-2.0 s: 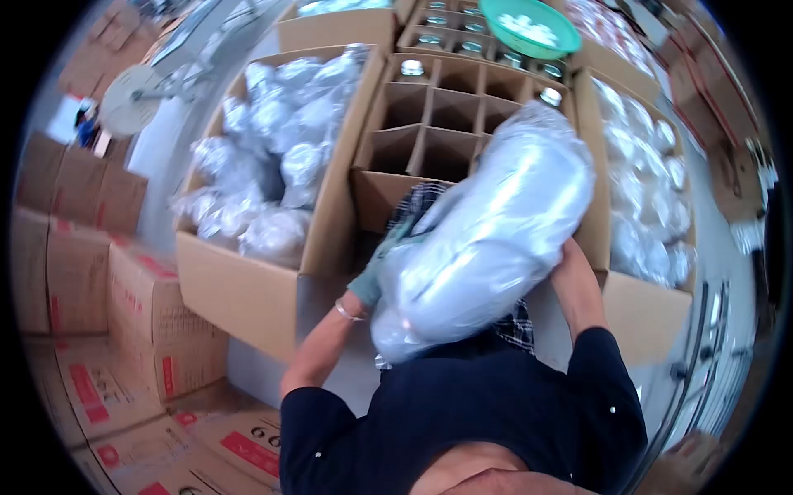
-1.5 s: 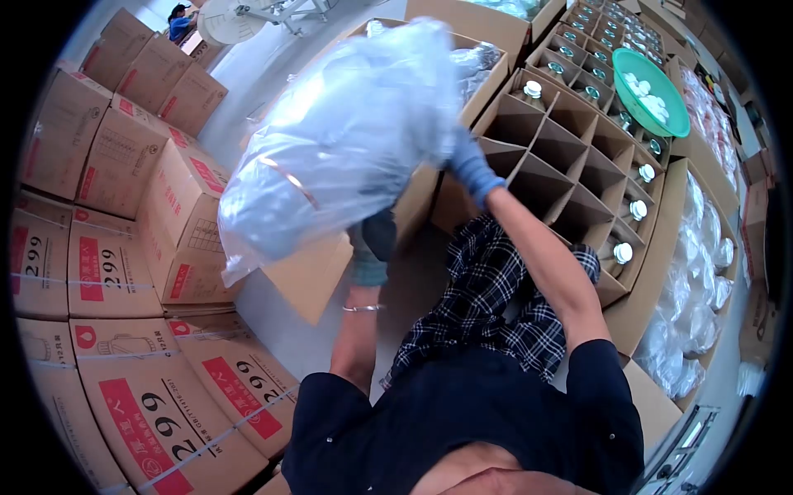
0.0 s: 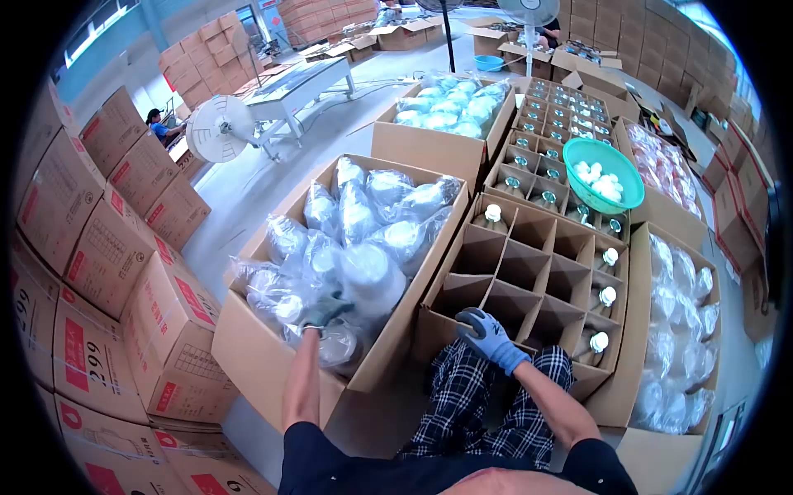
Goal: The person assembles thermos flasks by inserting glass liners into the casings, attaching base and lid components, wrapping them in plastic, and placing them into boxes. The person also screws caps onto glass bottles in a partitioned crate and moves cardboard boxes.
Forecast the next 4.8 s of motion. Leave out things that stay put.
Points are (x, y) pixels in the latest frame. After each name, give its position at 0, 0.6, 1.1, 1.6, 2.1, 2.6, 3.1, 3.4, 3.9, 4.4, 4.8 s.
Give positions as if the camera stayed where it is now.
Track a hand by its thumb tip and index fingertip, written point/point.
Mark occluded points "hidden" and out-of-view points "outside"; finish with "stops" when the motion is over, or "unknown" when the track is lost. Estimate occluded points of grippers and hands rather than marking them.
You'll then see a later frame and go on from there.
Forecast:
blue thermos in plastic bag: (367, 285) (520, 345) (501, 383) (519, 367) (501, 369) (501, 368) (501, 368) (501, 368) (518, 388) (502, 393) (505, 385)
blue thermos base cap: hidden (553, 236) (539, 300) (552, 299) (537, 277) (466, 225) (441, 238) (452, 219) (458, 291) (484, 253) (563, 305)
silver glass liner: (491, 220) (491, 220) (491, 220) (491, 220) (491, 220) (491, 220) (534, 182) (580, 183) (703, 408) (642, 376) hidden
left hand: (349, 304)/(343, 295) (465, 394)/(474, 379) (442, 374)/(447, 368) (493, 274)/(505, 273) (517, 276)/(508, 240) (456, 230)/(439, 223) (466, 244)/(466, 234) (506, 234)/(517, 217) (504, 322)/(519, 312) (466, 271)/(463, 253) (547, 308)/(557, 280)
right hand: (461, 333)/(460, 319) (598, 259)/(576, 256) (556, 420)/(563, 393) (589, 301)/(576, 289) (572, 297)/(551, 261) (506, 236)/(507, 222) (497, 217)/(505, 195) (572, 279)/(559, 257) (585, 313)/(577, 285) (555, 325)/(545, 316) (604, 302)/(583, 289)

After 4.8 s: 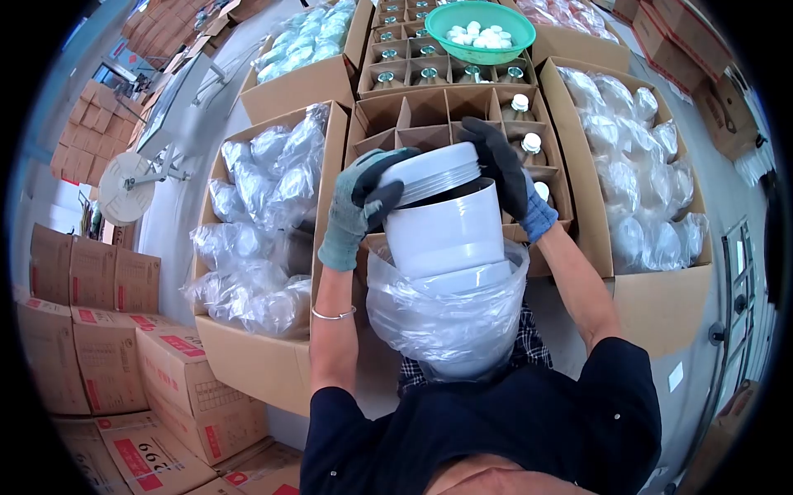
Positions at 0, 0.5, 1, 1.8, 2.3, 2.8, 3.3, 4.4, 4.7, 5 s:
blue thermos in plastic bag: (449, 275) (455, 277) (476, 289) (437, 293) (411, 281) (297, 272) (238, 280) (284, 186) stops
blue thermos base cap: (429, 172) (468, 183) (478, 220) (425, 196) hidden hidden hidden hidden hidden hidden
open cardboard box: (266, 247) (266, 247) (266, 247) (266, 247) (266, 247) (266, 247) (266, 247) (269, 268) (283, 223) (279, 216)
left hand: (397, 186)/(401, 150) (463, 199)/(459, 172) (428, 252)/(433, 233) (381, 355)/(369, 280) (316, 171)/(326, 164) (293, 329)/(289, 318) (245, 321)/(241, 313) (322, 373)/(328, 367) (272, 292)/(255, 277) (294, 286)/(287, 263)
right hand: (486, 147)/(459, 143) (473, 171)/(446, 174) (506, 264)/(519, 228) (478, 182)/(452, 180) (454, 261)/(441, 185) (338, 159)/(351, 165) (283, 222)/(280, 210) (405, 281)/(395, 257) (540, 267)/(542, 246) (620, 236)/(623, 220)

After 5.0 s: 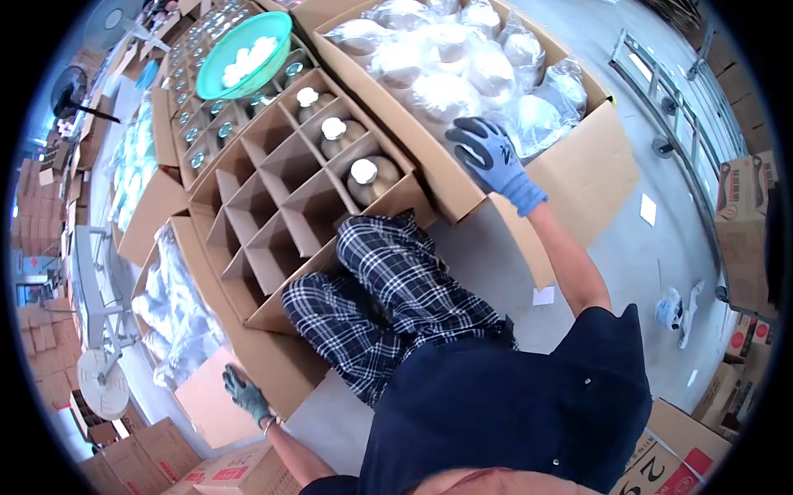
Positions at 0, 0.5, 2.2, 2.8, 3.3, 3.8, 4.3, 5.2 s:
open cardboard box: (198, 334) (190, 313) (193, 343) stops
white thermos in plastic bag: (444, 99) (444, 113) (334, 281) (303, 280) (317, 294) (317, 294) (317, 294) (334, 301)
beige thermos base cap: hidden hidden (262, 213) (232, 229) (205, 185) (227, 193) (159, 227) (151, 278)
silver glass liner: (370, 179) (370, 179) (370, 179) (370, 179) (363, 180) (356, 181) (146, 221) (250, 261)
left hand: (244, 381)/(227, 366) (241, 307)/(229, 284) (256, 340)/(260, 323) (179, 276)/(181, 246) (182, 198)/(181, 190) (227, 217)/(223, 212) (215, 227)/(215, 210) (177, 291)/(161, 289)
right hand: (460, 155)/(451, 137) (476, 125)/(474, 122) (378, 227)/(360, 223) (265, 200)/(244, 179) (222, 163)/(210, 134) (357, 190)/(342, 163) (225, 235)/(179, 245) (234, 247)/(243, 238)

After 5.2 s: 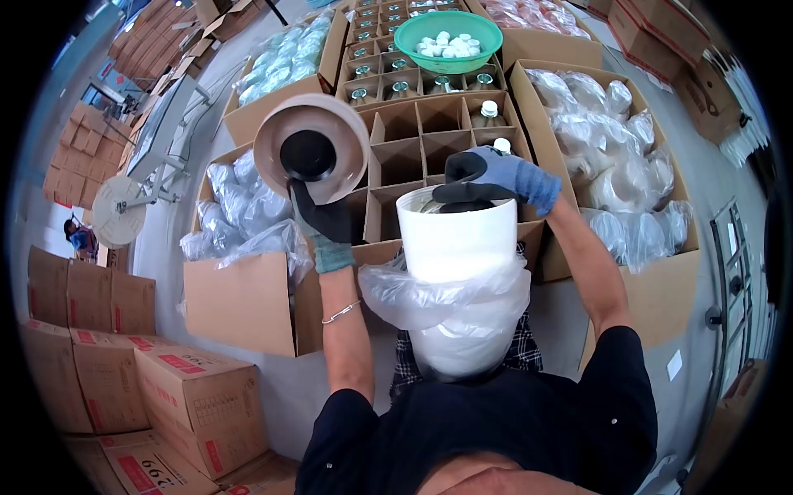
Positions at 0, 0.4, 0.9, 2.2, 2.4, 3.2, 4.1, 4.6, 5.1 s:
white thermos in plastic bag: (461, 282) (459, 270) (450, 263) (479, 294) (486, 295) (428, 279) (603, 127) (574, 184) (574, 169)
beige thermos base cap: (311, 150) (451, 177) (435, 180) (478, 204) (466, 200) (428, 192) hidden hidden hidden
left hand: (331, 179)/(310, 166) (416, 183)/(420, 150) (381, 146)/(420, 162) (448, 308)/(440, 259) (493, 321)/(472, 263) (326, 155)/(336, 146) (573, 119)/(574, 114) (546, 166)/(548, 163) (551, 166)/(557, 148)
right hand: (448, 184)/(449, 182) (503, 153)/(472, 144) (474, 166)/(472, 160) (498, 219)/(507, 199) (469, 197)/(494, 191) (485, 258)/(480, 182) (647, 176)/(647, 179) (643, 200)/(644, 196) (619, 220)/(620, 216)

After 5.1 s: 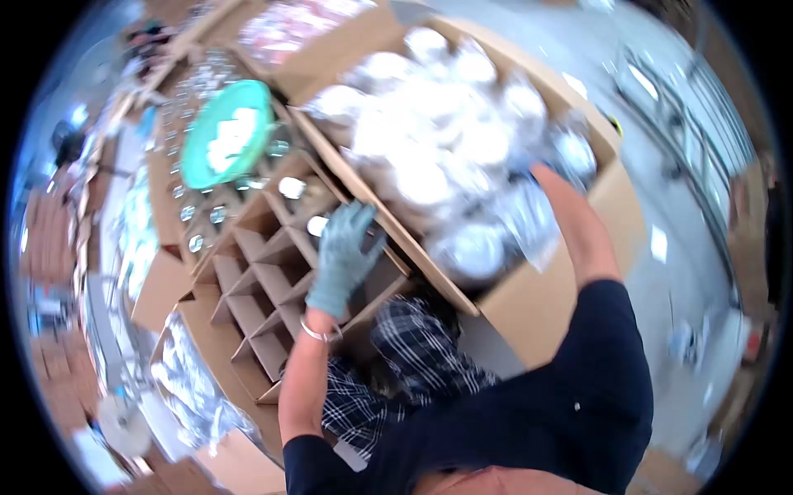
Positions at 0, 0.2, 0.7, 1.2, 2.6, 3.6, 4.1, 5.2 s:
white thermos in plastic bag: (486, 146) (477, 123) (364, 262) (330, 393) (323, 384) (323, 384) (323, 384) (314, 425)
beige thermos base cap: hidden hidden hidden (262, 358) (254, 361) (238, 282) (173, 338) (243, 364)
silver glass liner: (320, 228) (320, 228) (320, 228) (320, 228) (320, 228) (300, 244) (157, 368) hidden
left hand: (377, 234)/(370, 208) (319, 294)/(311, 274) (214, 317)/(242, 268) (281, 395)/(268, 370) (205, 407)/(193, 374) (249, 301)/(239, 291) (199, 322)/(203, 296) (219, 407)/(202, 379)
right hand: (512, 177)/(512, 170) (515, 147)/(512, 128) (448, 319)/(442, 294) (346, 330)/(338, 289) (261, 341)/(244, 290) (304, 246)/(289, 228) (220, 378)/(178, 376) (247, 352)/(240, 336)

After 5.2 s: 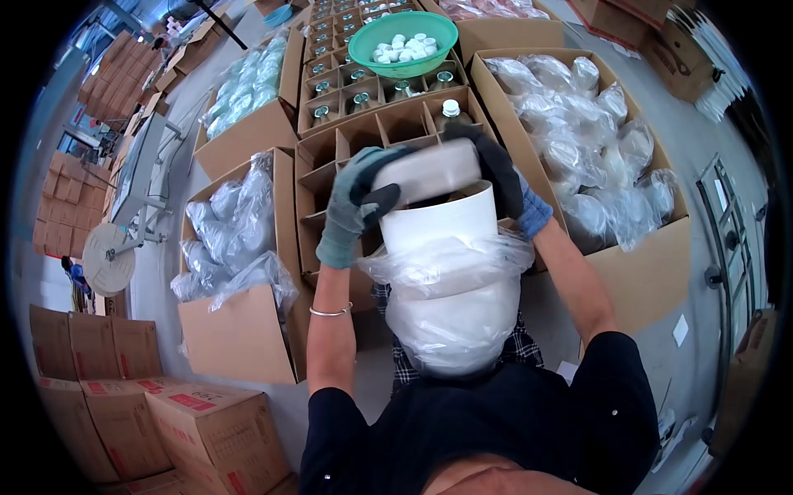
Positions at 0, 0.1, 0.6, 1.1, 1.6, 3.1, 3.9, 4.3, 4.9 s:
white thermos in plastic bag: (449, 275) (449, 273) (440, 266) (446, 282) (484, 298) (463, 288) (439, 303) (604, 201) (598, 158)
beige thermos base cap: (425, 173) (438, 182) (422, 196) (432, 201) (502, 237) (467, 191) hidden hidden hidden
left hand: (393, 185)/(390, 151) (406, 181)/(418, 159) (388, 193)/(399, 178) (409, 193)/(426, 183) (430, 267)/(442, 246) (422, 325)/(414, 271) (325, 272)/(334, 255) (506, 139)/(519, 138) (579, 198)/(576, 162)
right hand: (470, 150)/(453, 143) (482, 158)/(458, 156) (462, 168)/(453, 171) (465, 194)/(457, 185) (523, 288)/(507, 226) (472, 171)/(468, 166) (528, 335)/(522, 302) (606, 281)/(611, 266) (584, 173)/(583, 181)

